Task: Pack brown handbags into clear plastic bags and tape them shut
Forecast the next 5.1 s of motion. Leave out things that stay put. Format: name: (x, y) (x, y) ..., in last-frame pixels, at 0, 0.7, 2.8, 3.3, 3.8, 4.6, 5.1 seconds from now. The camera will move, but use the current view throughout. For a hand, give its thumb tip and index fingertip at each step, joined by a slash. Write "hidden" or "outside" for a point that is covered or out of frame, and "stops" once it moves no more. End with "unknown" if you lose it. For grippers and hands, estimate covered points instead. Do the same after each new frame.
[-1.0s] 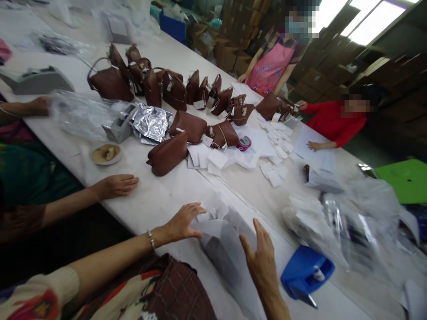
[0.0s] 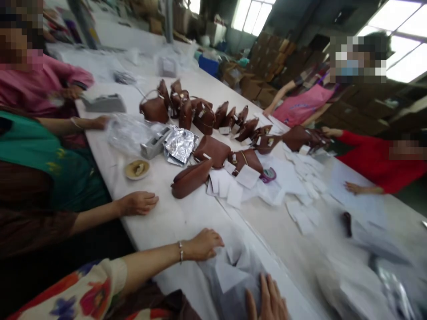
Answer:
handbag wrapped in white tissue: (235, 277) (230, 299) hidden hidden hidden hidden hidden
left hand: (215, 256)/(224, 250) (213, 258)/(214, 257) unknown

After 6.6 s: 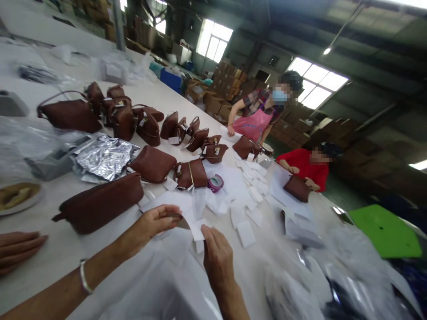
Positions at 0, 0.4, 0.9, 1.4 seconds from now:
white and brown cardboard sheet: (183, 213) (199, 260) (231, 240) (205, 276)
left hand: (176, 218)/(178, 213) (189, 236)/(181, 238) (202, 252)/(201, 256) outside/(188, 307)
right hand: (207, 239)/(202, 228) (213, 257)/(213, 267) (246, 247)/(247, 248) (221, 277)/(215, 276)

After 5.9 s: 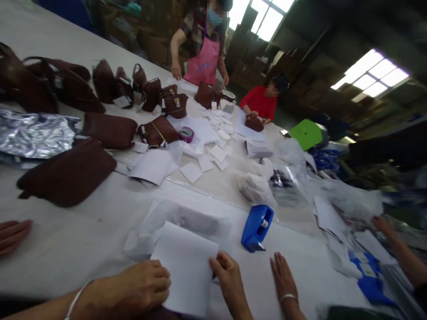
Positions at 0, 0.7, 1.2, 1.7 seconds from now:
white and brown cardboard sheet: (185, 268) (188, 239) (193, 229) (194, 218)
left hand: (164, 300)/(160, 304) (170, 267)/(165, 271) (178, 254)/(173, 256) (187, 223)/(194, 209)
right hand: (210, 256)/(208, 258) (213, 236)/(215, 244) (206, 224)/(213, 208) (195, 232)/(198, 219)

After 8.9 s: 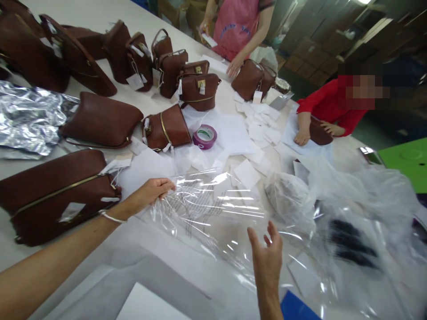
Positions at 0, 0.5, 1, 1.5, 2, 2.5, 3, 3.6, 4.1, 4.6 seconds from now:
clear plastic bag with printed text: (210, 209) (206, 202) (211, 215) (207, 211) (203, 205) (213, 218) (209, 204) (214, 204) (211, 205) (213, 217)
left hand: (176, 184)/(175, 191) (181, 168)/(178, 171) (222, 261)/(217, 236) (203, 196)/(197, 199) (230, 233)/(224, 227) (160, 210)/(160, 210) (174, 209)/(172, 204) (169, 206)/(160, 205) (172, 226)/(166, 230) (167, 240)/(168, 245)
right hand: (248, 229)/(262, 223) (242, 229)/(240, 227) (224, 230)/(219, 246) (228, 238)/(226, 248) (223, 238)/(238, 217) (234, 256)/(235, 245) (231, 263)/(234, 262) (237, 253)/(247, 264) (237, 256)/(241, 255) (224, 275)/(220, 276)

